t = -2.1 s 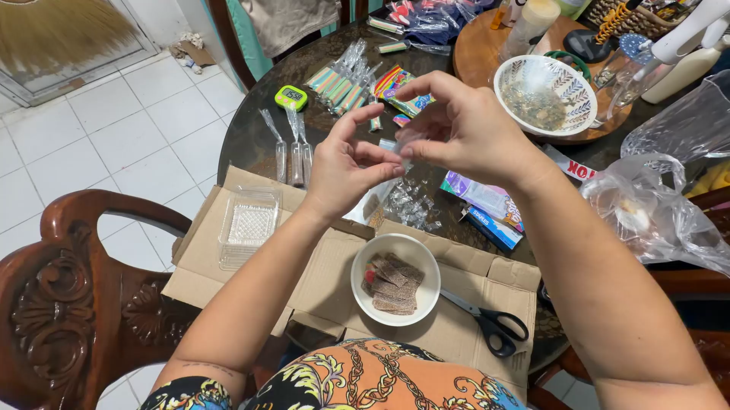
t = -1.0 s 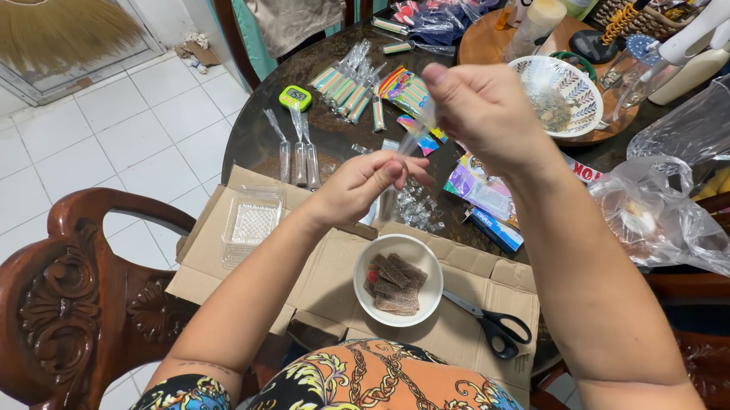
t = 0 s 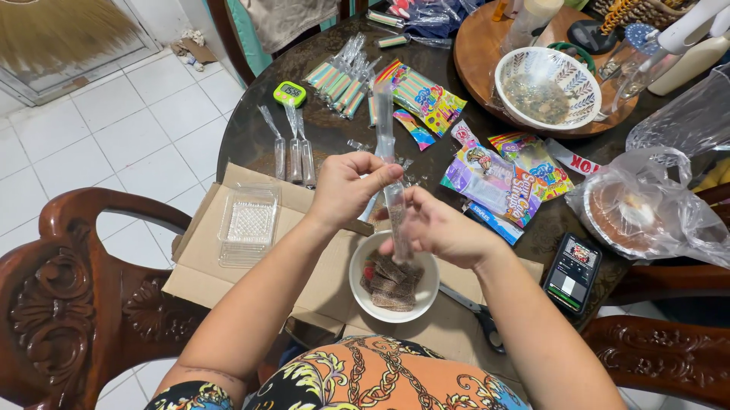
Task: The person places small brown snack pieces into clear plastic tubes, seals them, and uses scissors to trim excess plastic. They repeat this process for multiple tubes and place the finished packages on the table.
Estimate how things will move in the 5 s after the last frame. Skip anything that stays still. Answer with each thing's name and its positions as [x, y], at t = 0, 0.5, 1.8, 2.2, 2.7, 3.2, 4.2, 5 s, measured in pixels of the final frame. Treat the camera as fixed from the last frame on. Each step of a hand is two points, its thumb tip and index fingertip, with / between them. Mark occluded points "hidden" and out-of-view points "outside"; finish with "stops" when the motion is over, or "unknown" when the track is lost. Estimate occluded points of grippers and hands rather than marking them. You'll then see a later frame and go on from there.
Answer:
clear plastic tube with brown snack: [391, 188] [403, 187] [401, 218] [404, 224] [407, 236] [381, 231] [380, 241] [394, 190]
left hand: [395, 172]/[390, 177] [409, 181]/[405, 186] [396, 211]/[393, 201] [403, 232]/[403, 220] [399, 234]/[397, 230] [381, 212]/[385, 204] [375, 215]/[380, 206] [388, 194]/[386, 182]
right hand: [406, 249]/[387, 207] [382, 237]/[421, 207] [424, 194]/[413, 205] [419, 223]/[432, 207] [409, 234]/[428, 220] [392, 220]/[415, 218] [394, 208]/[405, 175] [397, 170]/[398, 171]

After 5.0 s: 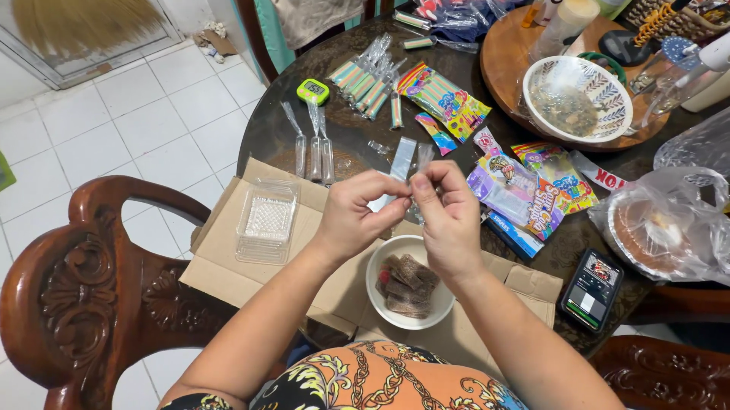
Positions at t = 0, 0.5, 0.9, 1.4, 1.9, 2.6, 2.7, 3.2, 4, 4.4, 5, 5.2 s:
clear plastic tube with brown snack: [415, 199] [311, 131] [284, 139] stops
clear plastic tube: hidden hidden hidden hidden [390, 157] [406, 160] [393, 169] [376, 189] [342, 235] [367, 255] [372, 263] [374, 264]
left hand: [409, 203]/[408, 191] [328, 95]/[329, 91] [286, 114]/[276, 117] [371, 145]/[361, 139] [368, 158]/[373, 135] [399, 150]/[403, 140] [395, 148]/[399, 138] [365, 169]/[354, 130] [338, 247]/[343, 208] [365, 262]/[369, 215] [371, 270]/[374, 223] [373, 270]/[375, 224]
right hand: [420, 180]/[421, 181] [424, 172]/[426, 157] [394, 269]/[417, 276] [388, 189]/[395, 184] [402, 155]/[406, 159] [423, 147]/[401, 165] [405, 187]/[390, 180] [402, 237]/[403, 219] [420, 276]/[418, 271] [401, 285]/[407, 277] [404, 283]/[407, 276] [408, 280]/[410, 275]

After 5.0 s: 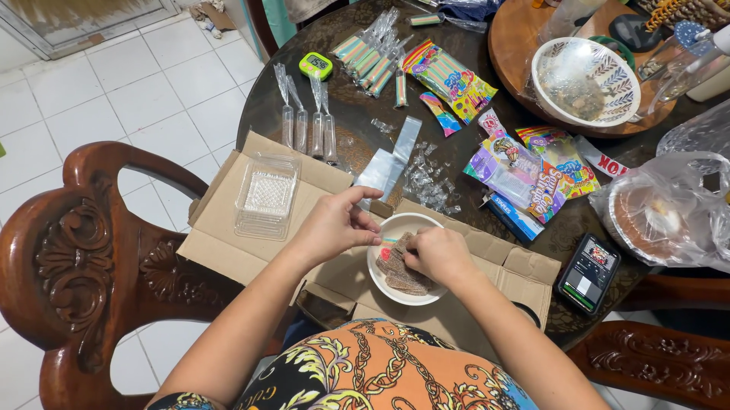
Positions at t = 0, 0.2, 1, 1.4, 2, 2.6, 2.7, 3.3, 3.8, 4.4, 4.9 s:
clear plastic tube: [378, 236] [380, 236] [381, 235] [379, 235] [379, 236] [378, 236] [378, 236] [404, 240] [404, 239] [410, 241] [412, 239]
brown snack strip: hidden hidden hidden hidden hidden hidden [401, 253] [431, 234] [423, 231] stops
left hand: [377, 242]/[381, 196] [379, 242]/[381, 196] [382, 240]/[382, 194] [379, 243]/[379, 196] [378, 243]/[378, 196] [377, 242]/[377, 195] [378, 242]/[376, 195] [402, 245]/[409, 191] [402, 243]/[411, 187] [410, 245]/[416, 189] [415, 237]/[418, 188]
right hand: [407, 259]/[411, 252] [412, 256]/[414, 251] [412, 251]/[421, 253] [404, 262]/[411, 263] [404, 266]/[405, 262] [405, 267]/[408, 260] [406, 261]/[407, 254] [450, 237]/[441, 227] [440, 237]/[435, 230] [438, 237]/[438, 230] [433, 236]/[438, 232]

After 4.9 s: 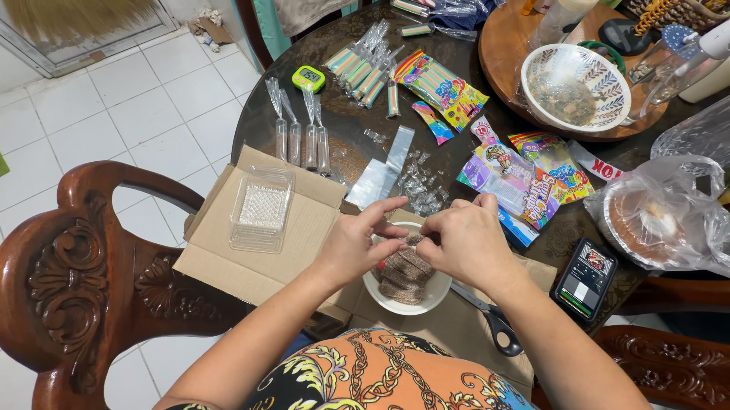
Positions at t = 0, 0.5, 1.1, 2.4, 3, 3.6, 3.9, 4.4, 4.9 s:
clear plastic tube: [403, 247] [407, 250] [409, 242] [414, 257] [423, 219] [429, 203] [426, 227] [428, 233] [441, 197]
brown snack strip: [414, 240] [413, 242] [417, 234] [432, 246] [444, 208] [450, 193] [456, 201] [450, 207] [443, 194]
left hand: [405, 245]/[407, 197] [410, 252]/[411, 200] [412, 244]/[418, 178] [424, 260]/[436, 200] [433, 233]/[431, 160] [436, 212]/[427, 137] [440, 229]/[436, 140] [439, 230]/[437, 140] [447, 205]/[429, 120]
right hand: [423, 244]/[428, 240] [424, 249]/[430, 244] [429, 243]/[421, 223] [439, 245]/[427, 204] [465, 206]/[455, 187] [476, 202]/[460, 176] [475, 221]/[443, 176] [475, 199]/[455, 173] [463, 189]/[456, 170]

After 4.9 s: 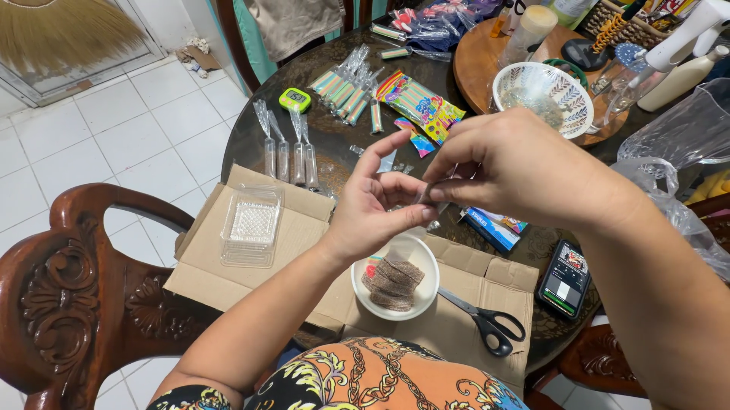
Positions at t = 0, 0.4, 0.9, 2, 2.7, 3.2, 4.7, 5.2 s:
clear plastic tube: [422, 205] [422, 203] [393, 195] [417, 239] [443, 239] [437, 232] [383, 192] [406, 203]
brown snack strip: [424, 203] [407, 206] [380, 212] [405, 272] [433, 273] hidden [366, 221] [390, 233]
left hand: [428, 213]/[408, 135] [425, 206]/[397, 125] [406, 169]/[385, 106] [424, 178]/[428, 149] [430, 203]/[442, 176] [404, 153]/[404, 129] [401, 159]/[413, 112] [395, 181]/[401, 157]
right hand: [442, 197]/[434, 180] [451, 179]/[446, 149] [398, 273]/[398, 267] [411, 251]/[398, 258] [436, 259]/[422, 268] [424, 271]/[413, 277] [410, 204]/[421, 126] [418, 176]/[422, 172]

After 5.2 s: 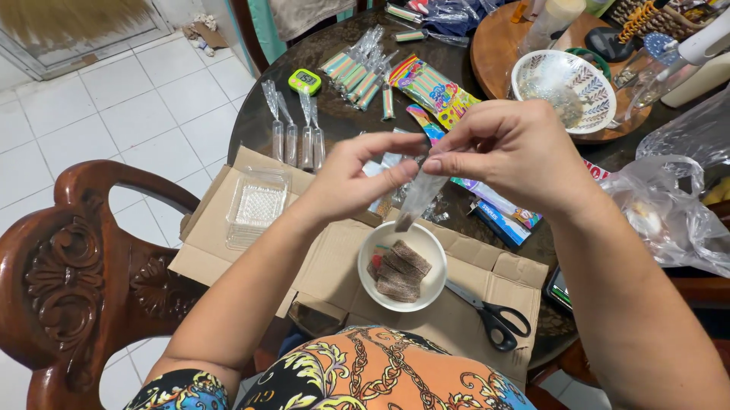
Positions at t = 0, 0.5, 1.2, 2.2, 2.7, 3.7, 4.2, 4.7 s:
clear plastic tube: [422, 191] [434, 173] [427, 179] [426, 168] [407, 184] [402, 183] [410, 183] [408, 206]
brown snack strip: [405, 221] [407, 216] [410, 210] [406, 212] [403, 214] [408, 239] [412, 228] hidden
left hand: [411, 167]/[419, 143] [454, 180]/[460, 167] [444, 175]/[441, 117] [426, 178]/[437, 183] [409, 161]/[414, 184] [411, 204]/[411, 206] [418, 202]/[416, 208] [414, 215]/[405, 211]
right hand: [437, 163]/[442, 159] [450, 164]/[459, 145] [456, 140]/[461, 85] [425, 139]/[435, 181] [579, 56]/[512, 123] [404, 255]/[404, 216] [400, 243]/[425, 189] [458, 219]/[459, 218]

